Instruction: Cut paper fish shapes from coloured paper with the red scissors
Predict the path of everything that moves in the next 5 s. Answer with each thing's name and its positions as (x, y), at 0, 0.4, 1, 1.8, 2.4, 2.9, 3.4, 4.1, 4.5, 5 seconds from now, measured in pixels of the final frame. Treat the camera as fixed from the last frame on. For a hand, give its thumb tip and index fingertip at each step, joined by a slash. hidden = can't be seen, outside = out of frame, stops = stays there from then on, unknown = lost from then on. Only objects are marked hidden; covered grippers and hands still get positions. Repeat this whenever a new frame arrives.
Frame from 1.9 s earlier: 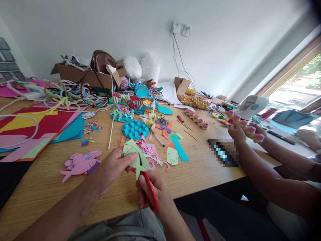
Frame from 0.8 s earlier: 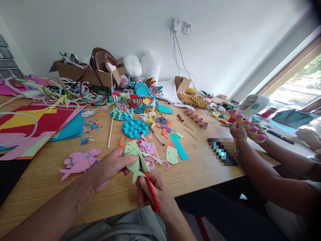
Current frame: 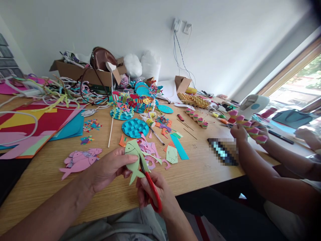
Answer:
green paper fish: (133, 160) (134, 160) (132, 160) (135, 161) (135, 163) (134, 164) (137, 165) (134, 167) stops

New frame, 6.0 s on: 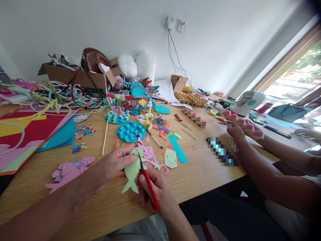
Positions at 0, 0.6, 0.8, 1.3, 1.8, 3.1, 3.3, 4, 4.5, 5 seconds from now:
red scissors: (147, 181) (146, 172) (145, 171) (146, 170) (148, 167) (152, 172) (153, 174) (153, 168) (152, 170) (151, 173)
green paper fish: (132, 170) (132, 164) (130, 163) (130, 162) (132, 161) (123, 166) (122, 164) (123, 162) (119, 167) (117, 167)
left hand: (143, 158)/(141, 163) (141, 153)/(140, 159) (141, 152)/(140, 158) (140, 148)/(138, 155) (143, 146)/(141, 153) (142, 159)/(138, 163) (142, 158)/(139, 163) (141, 156)/(133, 161) (138, 161)/(137, 165) (136, 163)/(133, 167)
right hand: (138, 173)/(138, 188) (138, 164)/(139, 181) (137, 163)/(139, 180) (138, 163)/(139, 180) (140, 157)/(141, 175) (143, 168)/(149, 183) (143, 168)/(151, 183) (146, 165)/(152, 179) (143, 169)/(149, 181) (140, 171)/(151, 183)

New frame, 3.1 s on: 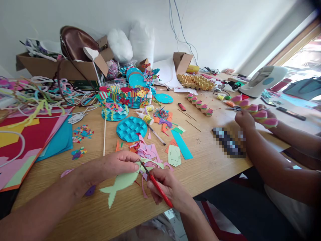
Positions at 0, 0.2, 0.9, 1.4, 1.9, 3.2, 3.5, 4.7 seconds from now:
red scissors: (154, 182) (156, 183) (156, 179) (155, 180) (154, 182) (144, 165) (148, 163) (138, 158)
green paper fish: (123, 181) (122, 179) (122, 176) (119, 180) (117, 180) (127, 169) (130, 164) (118, 185)
left hand: (143, 171)/(140, 175) (143, 170)/(140, 175) (142, 167)/(134, 172) (139, 171)/(138, 175) (137, 174)/(134, 177) (128, 151)/(130, 153) (115, 154)/(123, 158) (131, 178)/(123, 185)
right hand: (145, 181)/(153, 191) (145, 179)/(155, 191) (148, 181)/(156, 188) (144, 182)/(152, 189) (142, 183)/(155, 189) (131, 174)/(137, 166) (133, 169)/(140, 163) (123, 166)/(130, 159)

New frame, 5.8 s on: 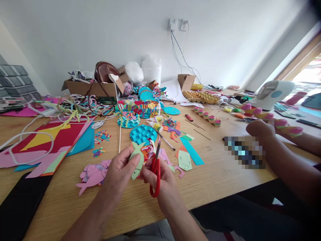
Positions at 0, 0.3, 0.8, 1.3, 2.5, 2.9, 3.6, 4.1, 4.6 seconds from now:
red scissors: (156, 169) (164, 171) (170, 176) (179, 181) (174, 186) (174, 186) (172, 184) (181, 172) (212, 169)
green paper fish: (136, 159) (99, 158) (101, 172) hidden hidden hidden (96, 173) stops
bunch of coloured paper scraps: (154, 159) (154, 159) (154, 159) (154, 159) (154, 159) (155, 159) (153, 161) (154, 165) (154, 169)
left hand: (141, 154)/(139, 160) (106, 155)/(100, 162) (96, 175)/(109, 163) (146, 153)/(153, 152) (152, 142)/(156, 145) (153, 144)/(155, 146) (145, 141)/(147, 144) unknown
right hand: (143, 169)/(147, 166) (151, 169)/(156, 170) (159, 173)/(164, 176) (168, 176)/(171, 179) (166, 180)/(169, 185) (167, 180)/(167, 184) (166, 179)/(168, 186) (173, 166)/(175, 170) (201, 165)/(202, 166)

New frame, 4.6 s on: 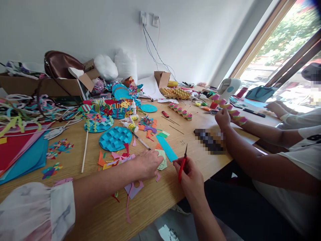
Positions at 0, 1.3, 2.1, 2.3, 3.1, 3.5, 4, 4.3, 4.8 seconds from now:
red scissors: (183, 164) (154, 160) (139, 160) (161, 146) (152, 154) (128, 155) (117, 159) (120, 187) (112, 206)
green paper piece with fish outline: (161, 159) (137, 156) (116, 173) (140, 149) (128, 169) (102, 171) (96, 164) (71, 162) (76, 166)
left hand: (157, 171)/(158, 165) (134, 156)/(138, 156) (95, 185)/(113, 178) (100, 190)/(121, 178) (98, 172)/(110, 180) (109, 169)/(114, 164) (106, 173)/(108, 174) (93, 165)/(86, 179) (95, 166)/(92, 180)
right hand: (174, 162)/(175, 163) (140, 164)/(148, 160) (123, 166)/(130, 161) (146, 148)/(152, 145) (135, 162)/(142, 154) (109, 165)/(120, 158) (95, 174)/(112, 163) (106, 178)/(110, 190) (95, 200)/(101, 206)

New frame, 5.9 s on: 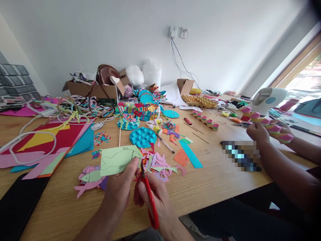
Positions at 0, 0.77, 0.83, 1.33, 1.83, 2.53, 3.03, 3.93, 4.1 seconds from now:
green paper piece with fish outline: (120, 160) (124, 161) (124, 162) (125, 162) (126, 163) (126, 164) (125, 162) stops
left hand: (136, 159)/(135, 167) (138, 159)/(135, 171) (138, 159)/(135, 171) (139, 159)/(138, 168) (140, 160)/(138, 168) (142, 164)/(138, 171) (141, 164)/(135, 174) (138, 168)/(132, 178) (139, 167)/(132, 177)
right hand: (137, 179)/(138, 194) (138, 178)/(131, 192) (138, 179)/(130, 192) (141, 179)/(137, 198) (143, 180)/(141, 194) (143, 180)/(138, 195) (140, 182)/(137, 201) (144, 187)/(143, 205) (143, 188)/(143, 206)

